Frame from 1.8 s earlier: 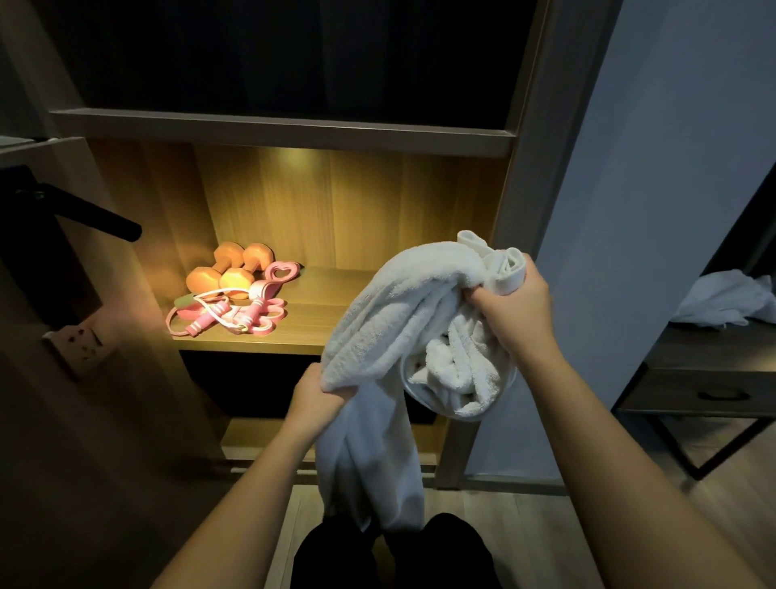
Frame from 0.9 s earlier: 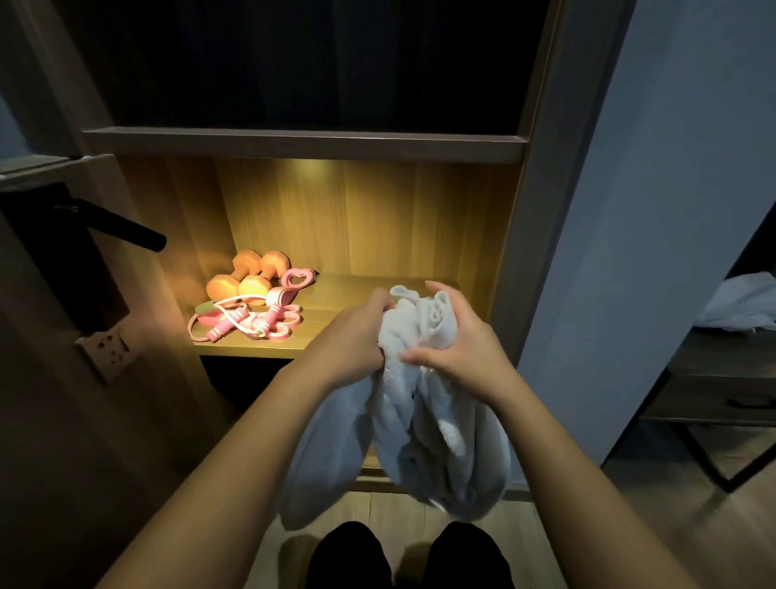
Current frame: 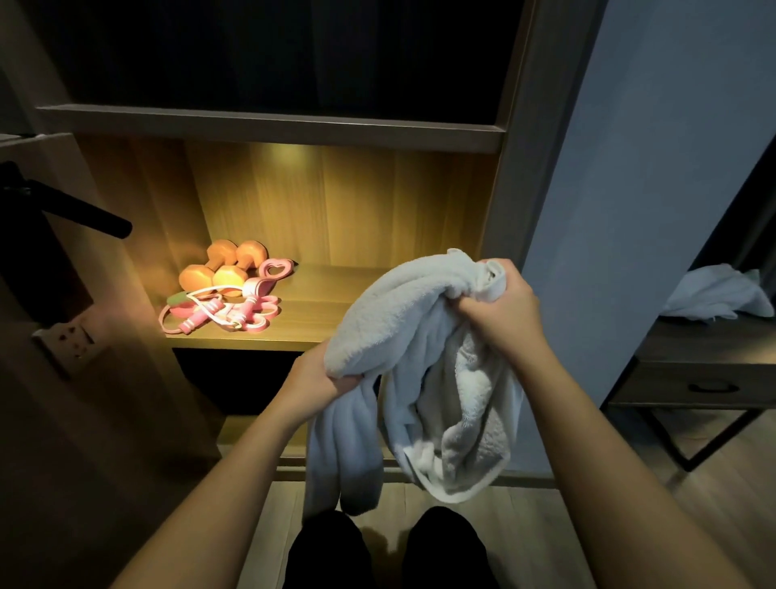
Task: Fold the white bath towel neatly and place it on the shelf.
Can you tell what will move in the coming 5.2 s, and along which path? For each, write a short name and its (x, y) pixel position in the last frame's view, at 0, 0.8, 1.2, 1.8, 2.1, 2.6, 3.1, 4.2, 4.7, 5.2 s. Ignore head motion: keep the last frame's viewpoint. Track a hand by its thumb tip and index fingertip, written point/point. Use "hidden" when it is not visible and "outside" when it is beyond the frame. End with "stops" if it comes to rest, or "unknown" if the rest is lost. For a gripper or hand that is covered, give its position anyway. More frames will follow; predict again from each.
white bath towel: (418, 352) (394, 383) (384, 438) (383, 438) (375, 442) (376, 427) (379, 455) (379, 467) (385, 497) (380, 523)
left hand: (367, 378)/(353, 342) (379, 321)/(377, 301) (386, 378)/(392, 347) (329, 420)/(342, 449) (318, 379)/(346, 398) (345, 424)/(321, 402) (352, 417)/(346, 412) (335, 431)/(348, 422) (368, 453)/(364, 437) (357, 469)/(357, 482)
right hand: (452, 293)/(473, 271) (424, 280)/(442, 273) (386, 397)/(412, 356) (391, 421)/(421, 386) (382, 455)/(407, 409) (462, 392)/(476, 383) (404, 408)/(395, 391) (419, 410)/(423, 407) (399, 445)/(403, 434) (390, 488)/(429, 446)

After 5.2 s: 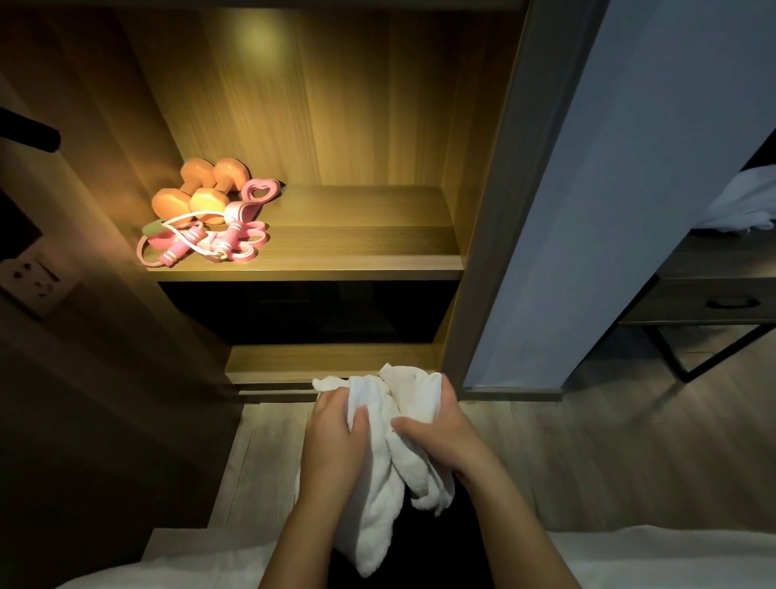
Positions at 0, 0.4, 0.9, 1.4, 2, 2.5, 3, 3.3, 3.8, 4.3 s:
white bath towel: (383, 452) (384, 451) (387, 426) (394, 435) (387, 426) (386, 437) (376, 444) (386, 398) (335, 303) (384, 269)
left hand: (357, 402)/(357, 416) (350, 405)/(358, 406) (364, 396)/(368, 405) (388, 391)/(397, 384) (369, 381)/(376, 373) (386, 399)/(405, 380) (399, 384)/(407, 369) (392, 327)/(370, 335) (385, 77)/(382, 77) (336, 197)/(336, 194)
right hand: (393, 418)/(433, 374) (430, 396)/(423, 413) (449, 360)/(446, 367) (418, 364)/(409, 376) (446, 357)/(445, 382) (405, 382)/(395, 377) (412, 368)/(396, 365) (429, 315)/(416, 317) (431, 91)/(417, 90) outside

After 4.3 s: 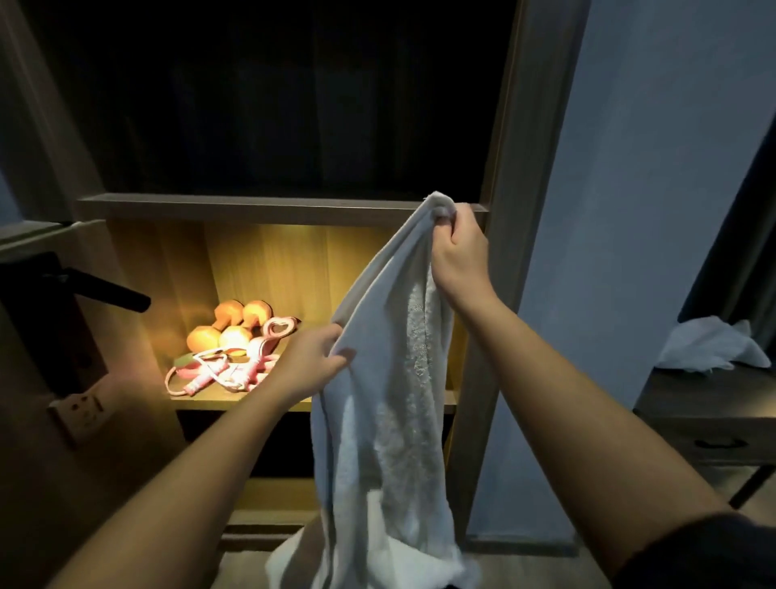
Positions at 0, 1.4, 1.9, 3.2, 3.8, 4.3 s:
white bath towel: (386, 413) (371, 391) (377, 381) (385, 410) (371, 421) (401, 402)
left hand: (351, 352)/(350, 349) (367, 262)/(381, 266) (347, 293)/(356, 309) (335, 325)/(336, 333) (351, 331)/(363, 329) (312, 318)/(332, 321)
right hand: (444, 214)/(433, 214) (380, 302)/(388, 297) (396, 267)/(396, 265) (412, 291)/(413, 301) (401, 297)/(405, 307) (421, 282)/(427, 297)

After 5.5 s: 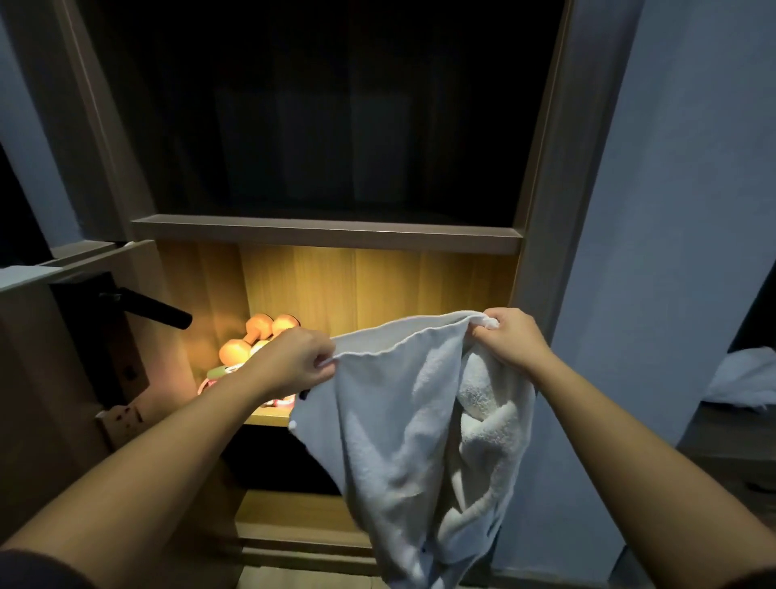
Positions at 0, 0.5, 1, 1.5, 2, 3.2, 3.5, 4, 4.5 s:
white bath towel: (418, 437) (419, 448) (426, 560) outside outside outside outside outside outside
left hand: (332, 363)/(312, 369) (390, 336)/(379, 343) (400, 489)/(405, 479) (390, 552)/(394, 517) (383, 533)/(381, 542) (389, 563)/(379, 558) (387, 558)/(379, 553) (404, 567)/(397, 563) (399, 569)/(400, 562)
right hand: (469, 321)/(471, 338) (417, 363)/(421, 333) (421, 497)/(421, 486) (428, 567)/(408, 531) (424, 587)/(424, 520) outside/(438, 585) outside/(436, 584) (429, 553)/(414, 560) outside

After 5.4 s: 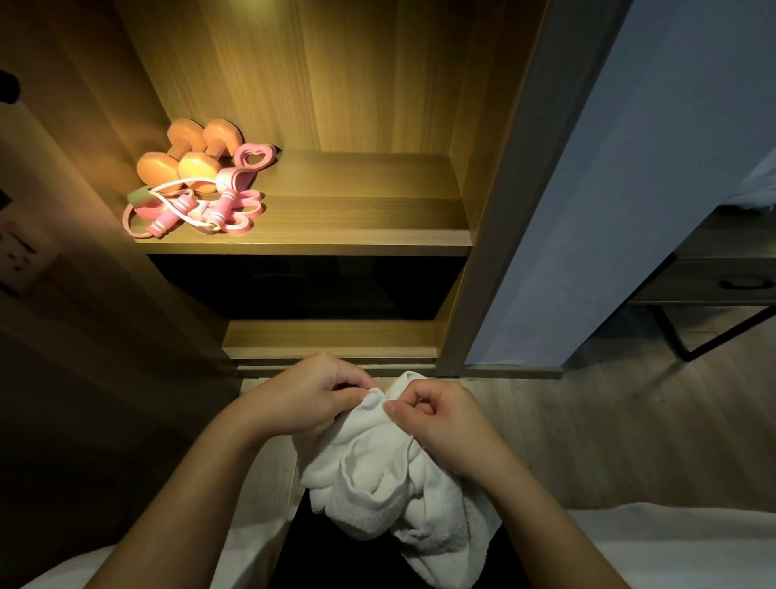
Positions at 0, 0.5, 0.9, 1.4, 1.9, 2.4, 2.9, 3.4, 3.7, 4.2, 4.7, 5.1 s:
white bath towel: (400, 476) (410, 455) (403, 408) (418, 419) (425, 445) (408, 438) (409, 419) (418, 438) (423, 450) (419, 464) (373, 331) (335, 206)
left hand: (375, 390)/(388, 399) (341, 350)/(345, 368) (266, 305)/(290, 307) (448, 352)/(436, 288) (468, 382)/(433, 395) (428, 378)/(416, 393) (401, 329)/(407, 350) (421, 347)/(430, 370) (454, 365)/(450, 387) (441, 394)/(454, 396) (252, 211)/(259, 210) outside
right hand: (385, 405)/(400, 423) (434, 364)/(428, 392) (467, 327)/(482, 375) (487, 252)/(481, 302) (463, 245)/(453, 301) (453, 359)/(452, 354) (462, 356)/(460, 338) (461, 369)/(465, 372) (461, 365)/(455, 364) (444, 381)/(450, 381) (524, 222)/(508, 205) (638, 147)/(618, 146)

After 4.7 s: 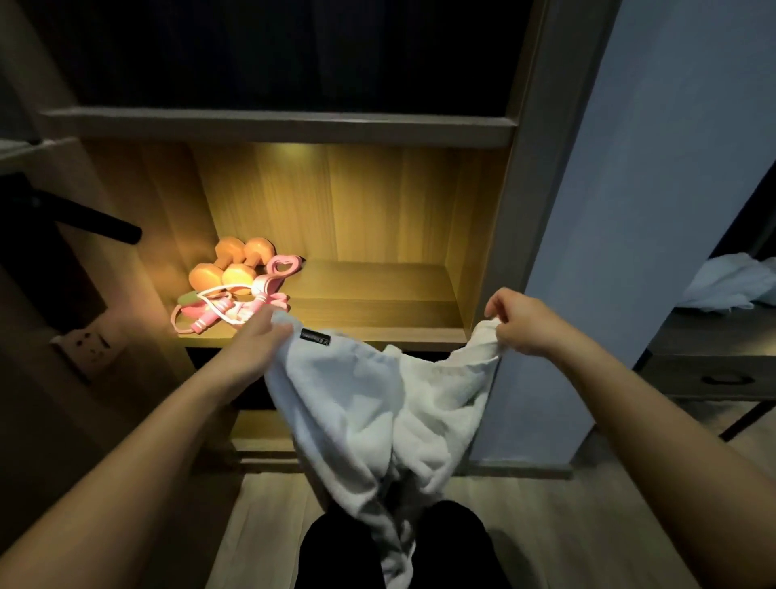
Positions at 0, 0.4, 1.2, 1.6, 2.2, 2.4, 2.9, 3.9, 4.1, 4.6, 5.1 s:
white bath towel: (382, 419) (355, 318) (367, 330) (394, 332) (426, 352) (432, 340) (413, 380) (364, 428) (401, 395) (394, 405) (408, 386)
left hand: (292, 321)/(297, 320) (169, 171)/(163, 163) (129, 123)/(119, 121) (268, 101)/(266, 95) (398, 298)/(386, 274) (376, 375)/(370, 370) (322, 399)/(325, 372) (370, 347)/(361, 314) (317, 404)/(310, 395) (264, 333)/(262, 336) (194, 411)/(174, 412)
right hand: (501, 329)/(487, 317) (581, 276)/(567, 274) (604, 234)/(600, 246) (507, 157)/(497, 163) (412, 183)/(420, 199) (421, 162)/(429, 180) (501, 186)/(512, 206) (385, 327)/(387, 316) (411, 308)/(411, 290) (448, 319)/(463, 300) (511, 230)/(503, 235)

